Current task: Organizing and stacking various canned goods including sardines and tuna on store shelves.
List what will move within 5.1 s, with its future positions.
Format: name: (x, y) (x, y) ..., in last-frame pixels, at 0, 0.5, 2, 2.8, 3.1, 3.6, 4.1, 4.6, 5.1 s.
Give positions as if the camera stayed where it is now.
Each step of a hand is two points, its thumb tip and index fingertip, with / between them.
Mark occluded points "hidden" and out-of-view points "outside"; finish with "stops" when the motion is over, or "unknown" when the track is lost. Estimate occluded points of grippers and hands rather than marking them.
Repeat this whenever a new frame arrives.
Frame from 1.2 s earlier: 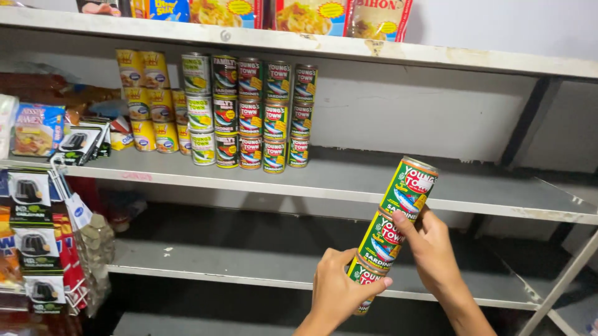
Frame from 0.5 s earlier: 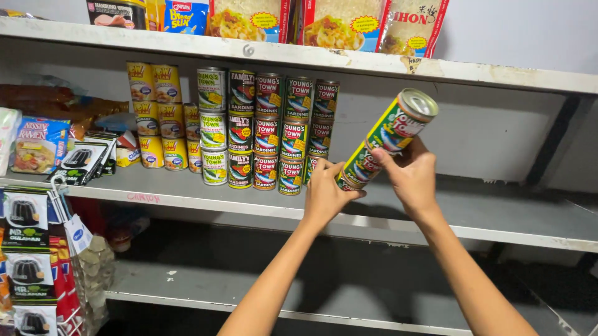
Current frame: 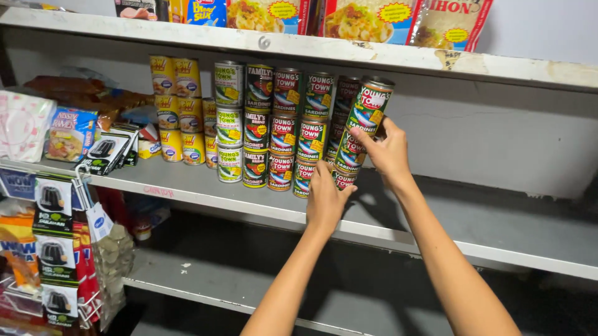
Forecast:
stack of three green Young's Town sardine cans: (356, 142) (346, 140) (341, 143) (339, 142) (339, 142) (339, 141) (339, 139) (327, 146) (327, 146)
left hand: (356, 189)/(332, 168) (349, 189)/(325, 172) (342, 192)/(327, 182) (338, 189)/(324, 182) (337, 189)/(324, 183) (335, 188)/(326, 182) (349, 183)/(344, 189) (361, 230)/(359, 209) outside
right hand: (353, 131)/(361, 121) (344, 124)/(357, 116) (370, 130)/(338, 136) (348, 135)/(328, 140) (347, 138)/(328, 141) (347, 135)/(327, 140) (370, 137)/(358, 143) (394, 225)/(401, 212) outside

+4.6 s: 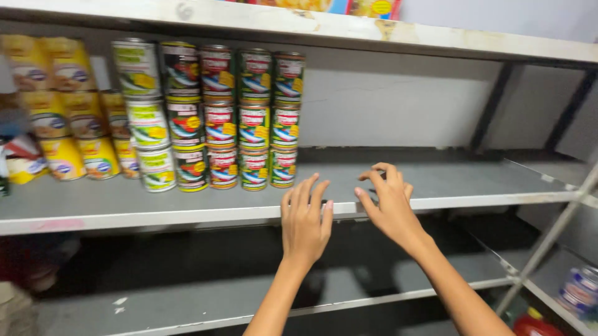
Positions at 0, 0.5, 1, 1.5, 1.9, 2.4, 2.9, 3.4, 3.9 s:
left hand: (333, 203)/(328, 184) (475, 285)/(481, 275) outside outside outside (589, 190)/(587, 181) (585, 198)/(581, 178) outside outside
right hand: (358, 193)/(361, 180) (530, 296)/(534, 273) outside outside outside outside outside outside outside

